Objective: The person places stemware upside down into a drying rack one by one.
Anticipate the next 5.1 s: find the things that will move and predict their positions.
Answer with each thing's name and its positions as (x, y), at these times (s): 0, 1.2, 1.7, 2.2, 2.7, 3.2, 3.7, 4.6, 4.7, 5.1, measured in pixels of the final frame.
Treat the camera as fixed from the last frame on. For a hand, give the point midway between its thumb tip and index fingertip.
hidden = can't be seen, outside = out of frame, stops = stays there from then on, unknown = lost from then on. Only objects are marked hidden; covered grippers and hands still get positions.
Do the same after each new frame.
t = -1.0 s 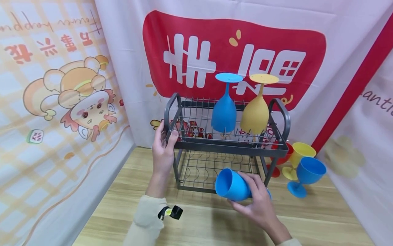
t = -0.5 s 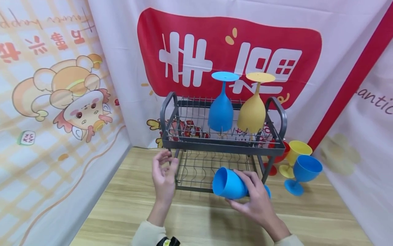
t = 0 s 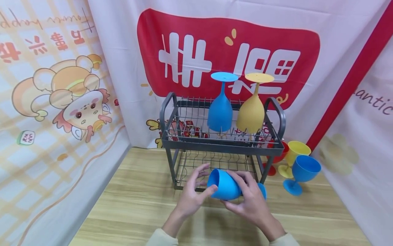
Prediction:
blue plastic goblet: (228, 186) (230, 180) (227, 188) (226, 190) (239, 191) (272, 190) (307, 168) (296, 109) (284, 108) (243, 103)
left hand: (210, 173) (213, 180) (221, 194) (223, 196) (180, 165) (158, 128) (165, 123) (163, 120) stops
right hand: (221, 186) (227, 182) (225, 188) (222, 190) (235, 187) (270, 186) (300, 165) (287, 111) (277, 109) (236, 106)

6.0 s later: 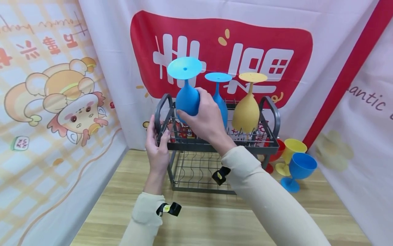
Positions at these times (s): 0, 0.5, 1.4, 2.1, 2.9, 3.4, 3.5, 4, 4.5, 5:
blue plastic goblet: (187, 96) (184, 102) (183, 106) stops
right hand: (183, 100) (181, 105) (183, 107) (189, 105) (263, 126) (292, 143) (294, 146) (308, 155) (310, 162) (301, 167)

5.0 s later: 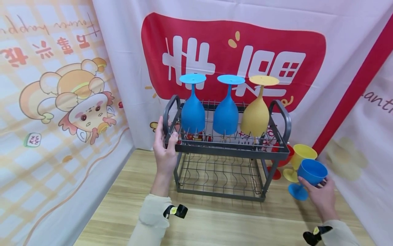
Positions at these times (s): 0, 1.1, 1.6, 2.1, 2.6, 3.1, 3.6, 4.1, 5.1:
blue plastic goblet: (309, 176) (307, 185) (286, 189) (260, 188) (245, 187) (243, 190) (244, 191) (236, 190) (236, 182)
left hand: (166, 124) (166, 124) (166, 124) (166, 124) (166, 123) (166, 126) (183, 165) (220, 181) (218, 183)
right hand: (310, 174) (307, 181) (285, 187) (260, 188) (239, 188) (235, 189) (234, 190) (227, 191) (231, 185)

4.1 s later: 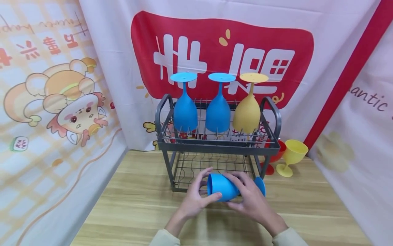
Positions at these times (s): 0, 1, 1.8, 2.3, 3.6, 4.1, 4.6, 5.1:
blue plastic goblet: (228, 187) (227, 180) (224, 186) (226, 186) (232, 191) (236, 173) (238, 164) (238, 161)
left hand: (213, 179) (212, 181) (221, 191) (218, 190) (172, 174) stops
right hand: (221, 188) (225, 182) (221, 187) (222, 186) (228, 187) (232, 171) (236, 160) (236, 157)

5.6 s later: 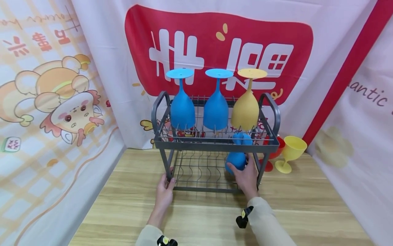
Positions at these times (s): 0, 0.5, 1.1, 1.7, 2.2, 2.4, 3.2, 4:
right hand: (235, 155) (236, 164) (263, 175) (273, 161) (272, 157) (271, 155) (270, 151) (270, 151)

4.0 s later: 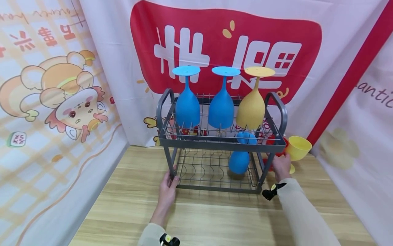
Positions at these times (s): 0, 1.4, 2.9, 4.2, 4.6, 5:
red plastic goblet: (276, 149) (286, 168) (279, 188) (231, 190) (228, 190) (224, 180)
left hand: (173, 171) (174, 171) (171, 173) (217, 183) (215, 184) (207, 178)
right hand: (274, 151) (285, 165) (276, 185) (224, 192) (222, 192) (227, 190)

